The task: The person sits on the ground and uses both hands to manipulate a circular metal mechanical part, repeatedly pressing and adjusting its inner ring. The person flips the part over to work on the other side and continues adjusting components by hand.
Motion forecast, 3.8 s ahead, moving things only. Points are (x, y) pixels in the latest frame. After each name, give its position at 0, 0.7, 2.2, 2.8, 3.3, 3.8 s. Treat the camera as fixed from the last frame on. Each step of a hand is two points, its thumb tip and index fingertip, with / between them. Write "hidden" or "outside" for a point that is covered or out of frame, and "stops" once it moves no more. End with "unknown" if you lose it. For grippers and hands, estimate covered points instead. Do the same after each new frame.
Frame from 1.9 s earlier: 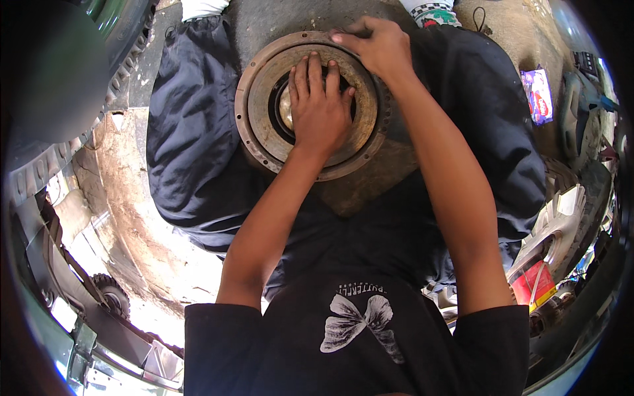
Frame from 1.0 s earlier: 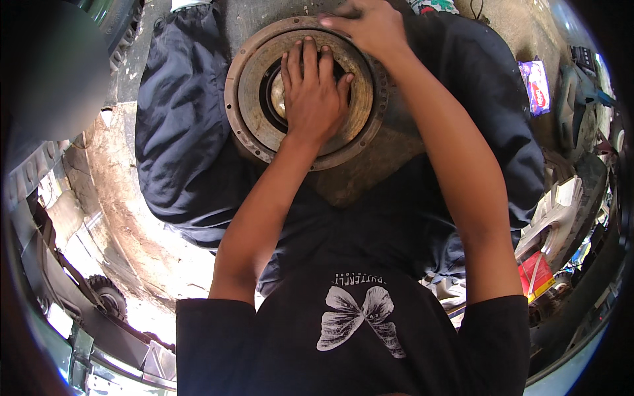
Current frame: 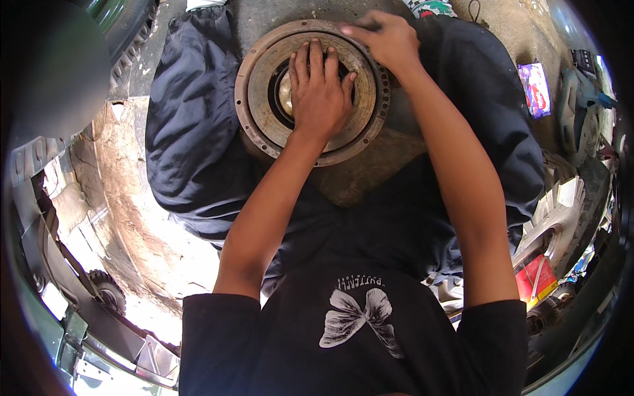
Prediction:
folded reddish-brown sandpaper: (364, 23) (364, 132) (356, 125) (343, 132) (350, 135) (411, 119)
left hand: (354, 74)/(332, 49) (349, 125)/(356, 112) (338, 138)/(333, 113) (324, 132)/(324, 114) (337, 134)/(340, 119) (378, 137)/(378, 123)
right hand: (340, 32)/(361, 26) (373, 125)/(363, 114) (362, 125)/(362, 115) (333, 146)/(349, 119) (343, 142)/(346, 130) (409, 116)/(412, 111)

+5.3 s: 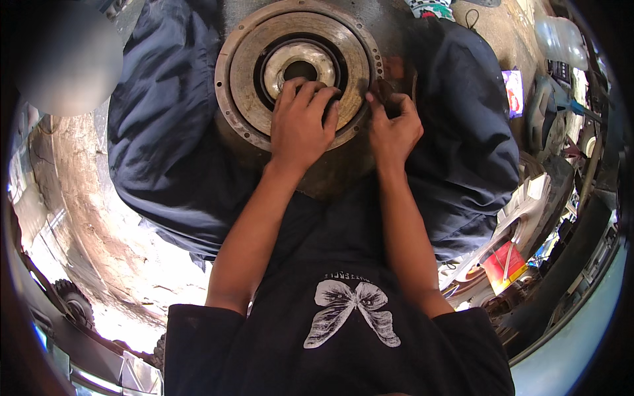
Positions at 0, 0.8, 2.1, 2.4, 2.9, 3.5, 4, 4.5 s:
folded reddish-brown sandpaper: (382, 93) (385, 84) (391, 79) (389, 101) (394, 78) (391, 90) (393, 70) (391, 43)
right hand: (371, 94)/(386, 97) (370, 87)/(387, 91) (373, 81)/(385, 85) (372, 95)/(381, 100) (376, 82)/(387, 86) (372, 85)/(386, 90) (375, 67)/(382, 69) (372, 44)/(378, 48)

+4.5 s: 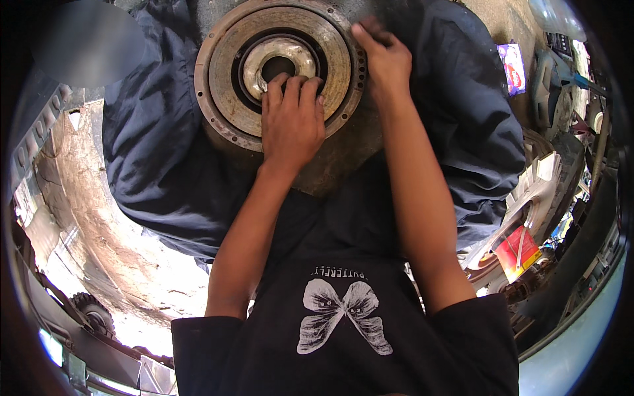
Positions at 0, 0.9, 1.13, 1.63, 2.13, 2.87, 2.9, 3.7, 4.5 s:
folded reddish-brown sandpaper: (372, 28) (351, 8) (353, 7) (330, 1) outside outside outside (337, 108) (257, 124)
left hand: (319, 99)/(317, 81) (314, 98)/(316, 81) (311, 97)/(314, 81) (302, 84)/(260, 63) (311, 85)/(258, 62) (305, 96)/(266, 66) (304, 97)/(265, 65) (294, 93)/(279, 69) (238, 127)/(232, 111)
right hand: (352, 31)/(361, 34) (329, 12)/(343, 15) (328, 16)/(345, 15) (316, 12)/(334, 8) (303, 13)/(321, 5) (263, 12)/outside (258, 11)/outside (316, 109)/(328, 96) (299, 119)/(313, 79)

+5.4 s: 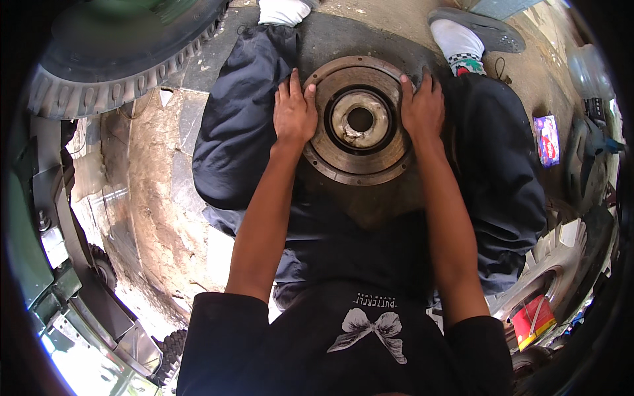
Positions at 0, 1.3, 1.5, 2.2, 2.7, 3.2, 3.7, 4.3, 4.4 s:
left hand: (309, 92)/(289, 78) (345, 68)/(317, 38) (335, 81)/(304, 52) (329, 71)/(303, 45) (315, 89)/(292, 63) (312, 130)/(292, 101) (319, 141)/(293, 115) (322, 145)/(297, 120) (322, 139)/(297, 113)
right hand: (403, 82)/(425, 72) (394, 87)/(409, 80) (395, 85)/(409, 81) (389, 86)/(404, 86) (390, 84)/(403, 86) (395, 80)/(406, 85) (400, 78)/(408, 84) stops

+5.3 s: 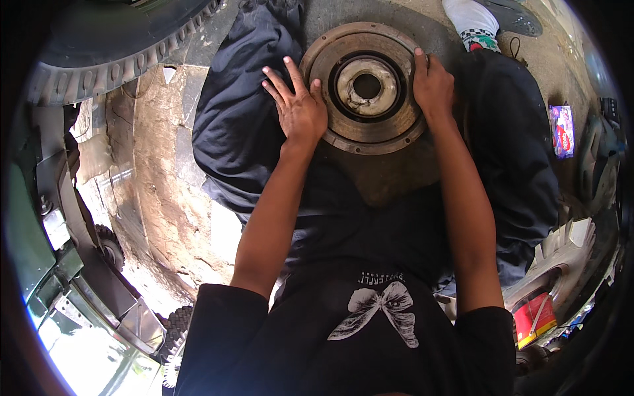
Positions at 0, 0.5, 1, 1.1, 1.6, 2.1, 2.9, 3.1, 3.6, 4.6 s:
folded reddish-brown sandpaper: hidden hidden (319, 87) (317, 85) hidden hidden hidden (352, 52) (350, 49) (389, 74)
left hand: (316, 86)/(285, 64) (328, 84)/(303, 56) (364, 126)/(328, 90) (364, 124)/(328, 90) (367, 108)/(327, 70) (376, 97)/(335, 53) (387, 74)/(367, 39) (372, 82)/(350, 44) (362, 75)/(350, 42) (391, 82)/(383, 66)

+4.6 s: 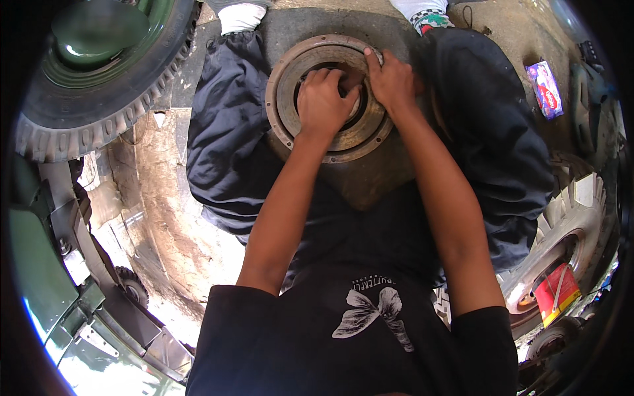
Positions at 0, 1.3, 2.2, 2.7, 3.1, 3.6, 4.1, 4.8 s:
folded reddish-brown sandpaper: (350, 80) (395, 118) (327, 124) (331, 112) (326, 109) (328, 103) (336, 135) (326, 126)
left hand: (353, 88)/(342, 74) (295, 124)/(276, 116) (289, 120)/(289, 118) (292, 119)/(293, 117) (290, 119)/(293, 117) (285, 118)/(291, 116) (281, 121)/(287, 116) (279, 125)/(284, 117)
right hand: (365, 49)/(379, 58) (377, 115)/(385, 112) (328, 128)/(327, 120) (322, 117)/(330, 110) (316, 115)/(327, 105) (318, 111)/(329, 99) (326, 142)/(333, 129) (311, 129)/(326, 116)

